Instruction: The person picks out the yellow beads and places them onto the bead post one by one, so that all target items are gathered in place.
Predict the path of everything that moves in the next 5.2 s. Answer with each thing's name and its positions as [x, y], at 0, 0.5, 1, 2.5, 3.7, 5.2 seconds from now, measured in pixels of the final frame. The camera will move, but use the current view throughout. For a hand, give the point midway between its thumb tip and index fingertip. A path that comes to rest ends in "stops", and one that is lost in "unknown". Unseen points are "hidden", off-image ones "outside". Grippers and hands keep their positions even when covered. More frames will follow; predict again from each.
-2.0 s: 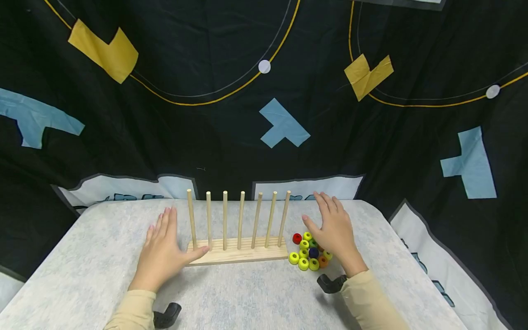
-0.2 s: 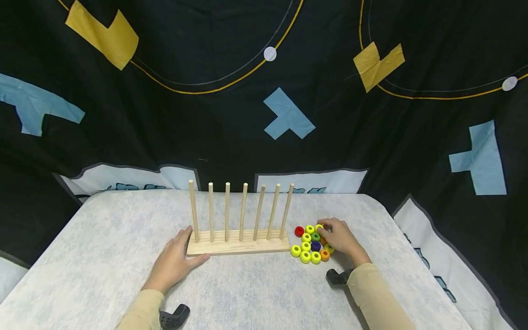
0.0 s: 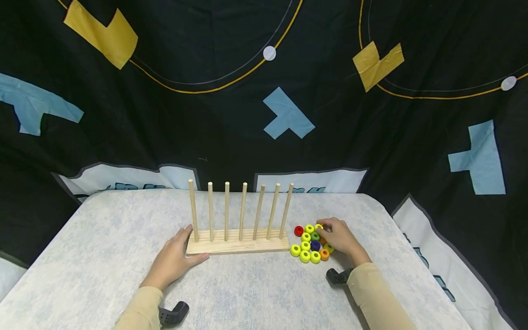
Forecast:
yellow bead: [318, 227] [319, 226] [321, 219] [281, 157] [202, 172] [202, 180]
left hand: [195, 238] [197, 238] [198, 237] [207, 233] stops
right hand: [309, 225] [310, 223] [314, 214] [273, 156] [196, 170] [198, 177]

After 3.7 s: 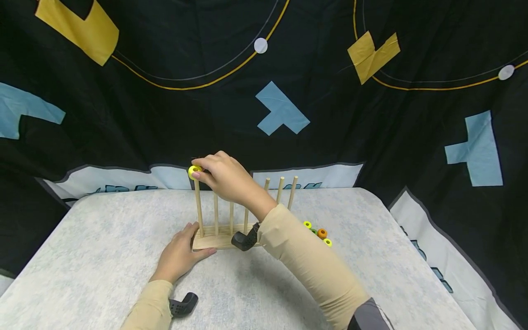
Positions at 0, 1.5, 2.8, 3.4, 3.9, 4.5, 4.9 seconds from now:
yellow bead: [195, 172] [196, 180] [202, 235] stops
right hand: [187, 171] [190, 177] [219, 161] [278, 153] [309, 173] [302, 207] [298, 220]

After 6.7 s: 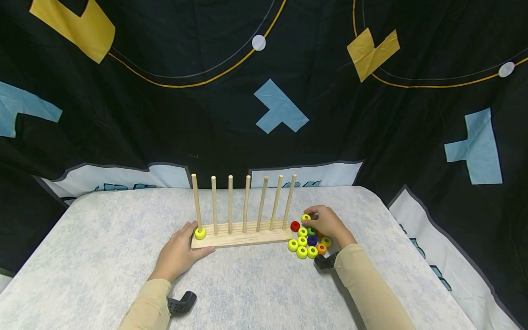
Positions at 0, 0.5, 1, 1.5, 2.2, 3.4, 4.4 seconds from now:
yellow bead: [306, 218] [307, 214] [310, 199] [315, 174] [292, 152] [215, 163] [193, 173]
right hand: [296, 217] [297, 214] [299, 198] [303, 175] [282, 154] [206, 166] [184, 174]

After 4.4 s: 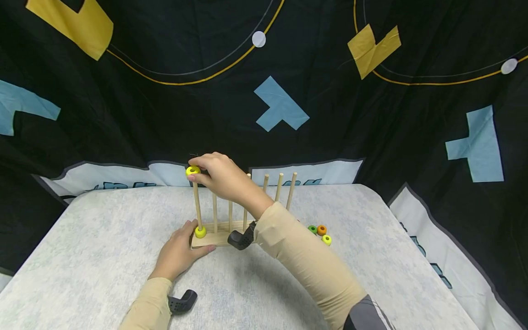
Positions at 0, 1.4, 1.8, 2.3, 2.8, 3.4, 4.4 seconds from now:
yellow bead: [193, 171] [194, 177] [194, 179] [200, 226] stops
right hand: [184, 172] [187, 177] [188, 177] [193, 172] [214, 164] [261, 160] [312, 191]

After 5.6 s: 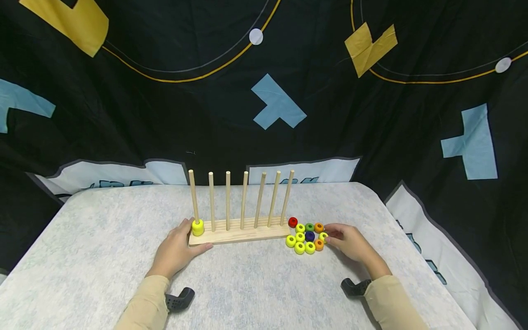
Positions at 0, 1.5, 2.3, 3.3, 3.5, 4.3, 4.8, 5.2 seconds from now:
yellow bead: [323, 237] [328, 233] [328, 211] [308, 165] [303, 159] [269, 148] [239, 151] [212, 160]
right hand: [317, 232] [318, 232] [318, 210] [298, 167] [294, 161] [260, 152] [232, 156] [205, 165]

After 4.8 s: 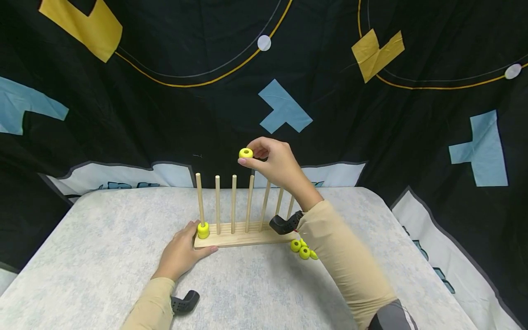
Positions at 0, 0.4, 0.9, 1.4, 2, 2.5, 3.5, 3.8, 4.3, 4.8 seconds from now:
yellow bead: [246, 154] [219, 163] [199, 169] [197, 172] [198, 176] [198, 177] [202, 222] stops
right hand: [238, 159] [212, 168] [193, 173] [191, 175] [192, 181] [192, 181] [195, 177] [201, 173] [226, 183] [248, 199]

